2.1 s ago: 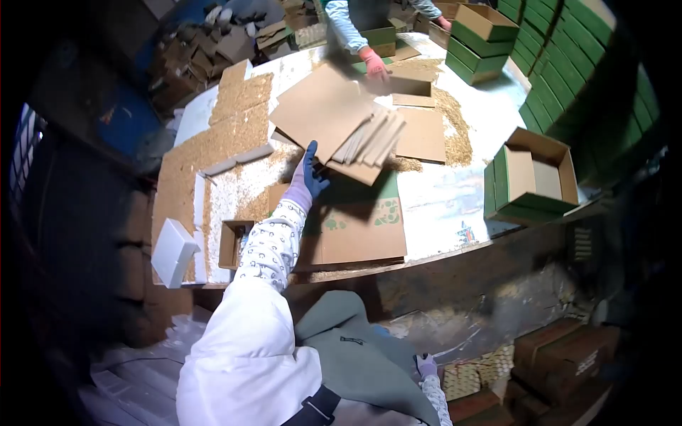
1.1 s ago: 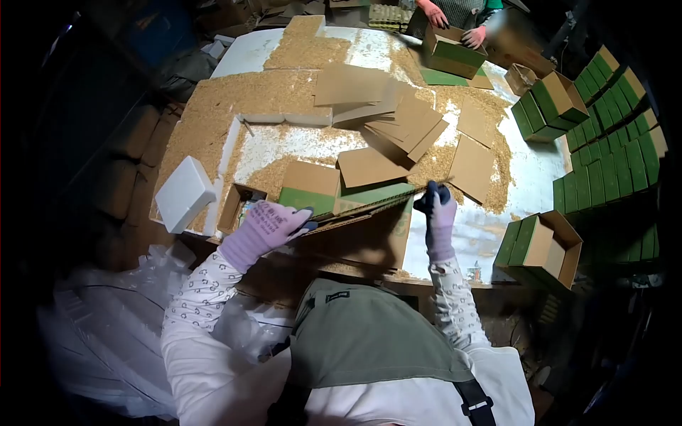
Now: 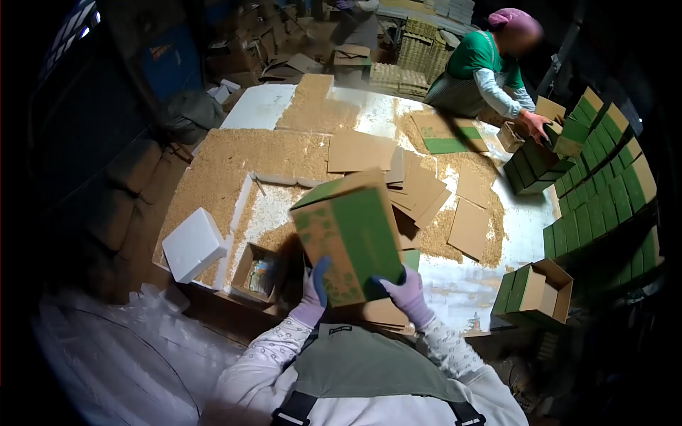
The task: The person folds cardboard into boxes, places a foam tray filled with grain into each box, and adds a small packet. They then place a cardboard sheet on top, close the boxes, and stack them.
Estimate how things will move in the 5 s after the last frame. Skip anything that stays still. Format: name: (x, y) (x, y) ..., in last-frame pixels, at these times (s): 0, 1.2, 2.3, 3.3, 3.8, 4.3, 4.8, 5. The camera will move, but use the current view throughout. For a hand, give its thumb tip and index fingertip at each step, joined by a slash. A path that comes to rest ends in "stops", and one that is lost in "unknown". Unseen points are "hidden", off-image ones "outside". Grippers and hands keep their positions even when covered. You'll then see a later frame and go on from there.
green and brown cardboard box: (350, 240) (353, 263) (358, 266) (358, 266) (358, 266) (356, 264) (367, 263) (362, 262)
empty white foam tray: (194, 245) (103, 249) hidden hidden hidden hidden hidden hidden
foam tray filled with grain: hidden (199, 265) (361, 253) (345, 268) (345, 268) hidden hidden hidden
brown cardboard sheet: hidden hidden (424, 198) (429, 200) (484, 201) (345, 265) (503, 293) (503, 293)
left hand: (336, 269)/(334, 256) (169, 273)/(166, 279) (309, 250)/(317, 244) (264, 274)/(256, 268) (298, 248)/(297, 241) (293, 249)/(300, 247) (334, 257)/(323, 247) (341, 263)/(330, 247)
right hand: (384, 279)/(390, 265) (394, 264)/(411, 243) (410, 259)/(404, 252) (438, 220)/(451, 211) (484, 242)/(494, 230) (373, 282)/(373, 263) (404, 269)/(407, 265) (387, 268)/(397, 261)

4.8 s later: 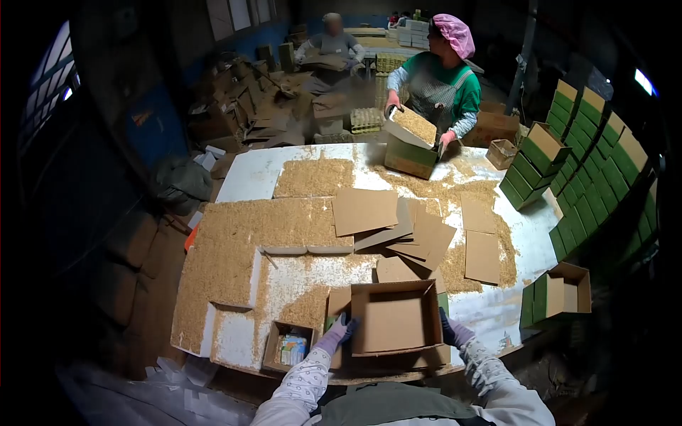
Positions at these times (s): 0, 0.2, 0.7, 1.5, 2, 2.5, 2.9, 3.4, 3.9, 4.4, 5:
green and brown cardboard box: (394, 317) (390, 319) (498, 311) (563, 291) (548, 295) (492, 306) (517, 302) stops
green and brown cardboard box: (337, 325) (337, 325) (337, 325) (337, 325) (337, 325) (337, 325) (380, 328) (379, 334) (386, 346) (387, 339) (383, 332)
stack of green cardboard boxes: (554, 296) (554, 296) (566, 298) (541, 324) (515, 302) (493, 310) (465, 317) stops
left hand: (362, 320)/(348, 311) (371, 324)/(356, 310) (469, 309)/(472, 305) (558, 296)/(542, 289) (515, 335)/(521, 312) (432, 351)/(419, 333) (351, 367)/(350, 340) (334, 373)/(340, 357) (379, 352)/(371, 352) (401, 340)/(396, 298) (352, 352)/(341, 334)
right hand: (432, 315)/(434, 310) (418, 320)/(424, 309) (584, 300)/(582, 295) (583, 312)/(574, 314) (564, 325)/(557, 329) (519, 335)/(512, 338) (435, 353)/(446, 346) (458, 338)/(464, 330) (417, 347)/(416, 334) (423, 336)/(434, 318) (401, 370)/(404, 355)

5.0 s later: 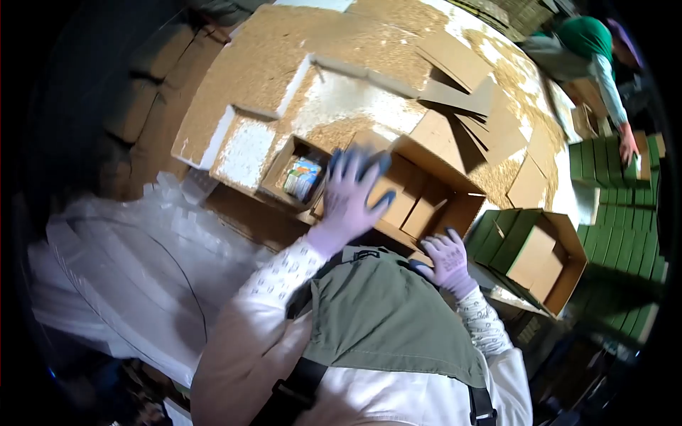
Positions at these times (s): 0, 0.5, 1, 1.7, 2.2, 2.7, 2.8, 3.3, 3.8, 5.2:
green and brown cardboard box: (421, 200) (428, 202) (430, 197) (438, 207) (435, 199) (435, 199) (435, 199) (435, 199) (435, 199) (577, 246)
foam tray filled with grain: (266, 82) (275, 88) (315, 87) (437, 201) (426, 201) (426, 201) (426, 201) (426, 201) (426, 201) hidden
brown cardboard sheet: hidden hidden hidden hidden (509, 141) (544, 172) (556, 180) (575, 179) (447, 214) hidden
stack of green cardboard boxes: (490, 240) (490, 240) (490, 240) (490, 240) (490, 240) (490, 240) (490, 240) (490, 240) (490, 240) (509, 287)
left hand: (389, 209)/(387, 179) (241, 100)/(243, 111) (270, 98)/(278, 91) (407, 186)/(399, 154) (410, 203)/(405, 188) (306, 188)/(300, 175) (304, 183)/(300, 172) (306, 159)/(299, 148) (377, 158)/(370, 137) (531, 206)/(534, 212)
right hand: (422, 256)/(434, 240) (475, 228)/(491, 218) (478, 220)/(484, 213) (482, 222)/(485, 211) (488, 154)/(488, 150) (514, 197)/(535, 188) (522, 204)/(543, 194) (543, 225)/(558, 212) (475, 245)/(472, 231) (567, 281)/(558, 284)

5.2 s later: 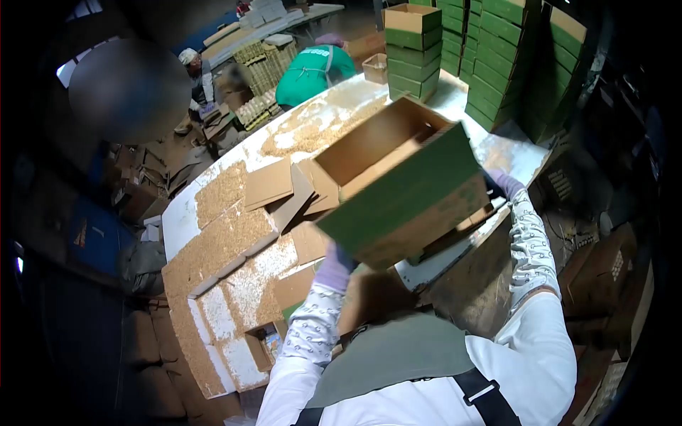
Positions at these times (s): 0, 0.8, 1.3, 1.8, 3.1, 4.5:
green and brown cardboard box: (400, 181) (456, 186) stops
green and brown cardboard box: (298, 298) (298, 298) (298, 298) (275, 318) (293, 294) (321, 285)
foam tray filled with grain: (205, 367) (205, 367) (205, 367) (205, 367) (205, 367) (223, 332)
stack of green cardboard boxes: (458, 236) (437, 251) (403, 237) stops
left hand: (344, 222)/(359, 215) (410, 206)/(397, 199) (327, 350)/(318, 325) (284, 325)/(275, 326) (339, 327)/(330, 315) (226, 367)/(227, 358)
right hand: (479, 167)/(480, 177) (498, 204)/(494, 214) (440, 287)/(433, 292) (325, 249)/(343, 248) (356, 301)/(355, 294) (362, 250)/(360, 250)

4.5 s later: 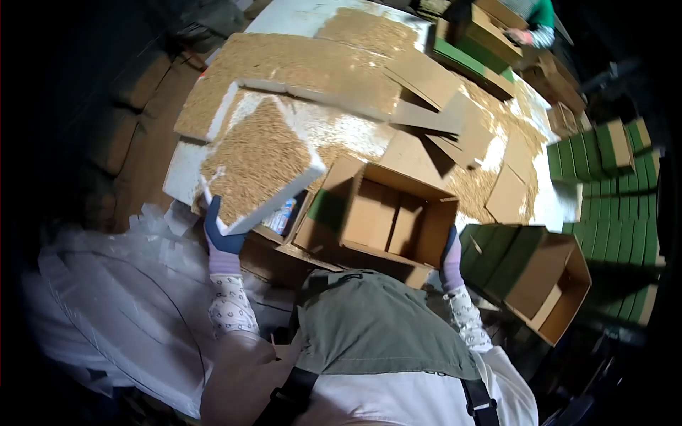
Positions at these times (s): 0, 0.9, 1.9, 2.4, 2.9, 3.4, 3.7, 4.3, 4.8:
green and brown cardboard box: (399, 218) (397, 217) (397, 217) (397, 217) (393, 217) (510, 222) (579, 300) (569, 292) (565, 292)
foam tray filled with grain: (259, 165) (404, 220) (381, 218) hidden hidden hidden hidden hidden hidden
brown cardboard sheet: hidden (479, 145) (451, 145) (398, 216) (389, 220) (501, 241) (571, 309) (565, 307) (569, 318)
left hand: (220, 202)/(228, 189) (380, 226)/(367, 189) (280, 211)/(274, 210) (348, 186)/(343, 170) (375, 200)/(353, 178) (441, 202)/(459, 206) (542, 264)/(538, 254) (546, 269)/(537, 252) (343, 269)/(361, 234)
right hand: (451, 231)/(445, 224) (452, 227)/(440, 221) (478, 194)/(483, 179) (428, 277)/(427, 261) (438, 228)/(442, 222) (535, 349)/(545, 345) (537, 330)/(551, 326) (528, 328)/(537, 323) (469, 325)/(467, 317)

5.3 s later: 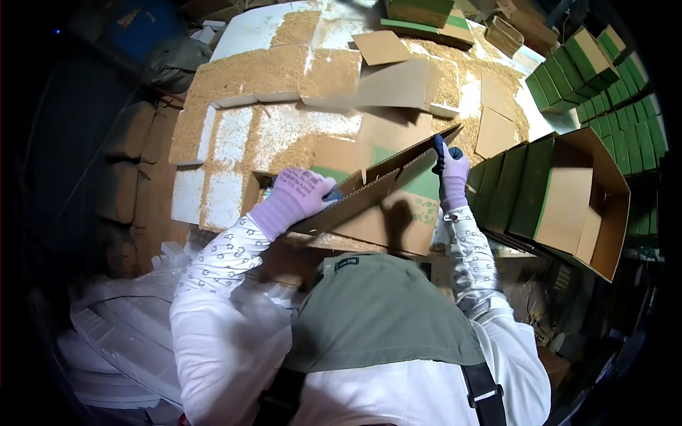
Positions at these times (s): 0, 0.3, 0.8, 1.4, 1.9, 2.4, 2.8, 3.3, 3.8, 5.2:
green and brown cardboard box: (373, 186) (379, 206) (381, 179) (361, 163) (379, 172) (374, 168) (368, 220) (387, 181) (365, 175) (392, 181)
foam tray filled with grain: (191, 136) (191, 136) (191, 136) (191, 136) (190, 134) (203, 129) (371, 157) (387, 172) (356, 178) hidden
grey cardboard sheet: (394, 85) (394, 85) (394, 85) (394, 85) (394, 85) (394, 85) (394, 85) (394, 85) (386, 79) (391, 186)
left hand: (333, 196)/(321, 190) (378, 196)/(369, 192) (393, 206)/(397, 156) (350, 183)/(341, 150) (185, 152)/(181, 160) (188, 150)/(198, 142) (308, 175)/(313, 162) (365, 180)/(341, 152) (314, 181)/(308, 174) (365, 172)/(357, 158)
right hand: (439, 142)/(445, 160) (406, 203)/(407, 193) (425, 198)/(438, 189) (402, 202)/(411, 176) (430, 182)/(445, 174) (427, 181)/(441, 174) (437, 178)/(431, 173) (438, 164)/(443, 158) (406, 100)/(402, 95) (420, 186)/(431, 187)

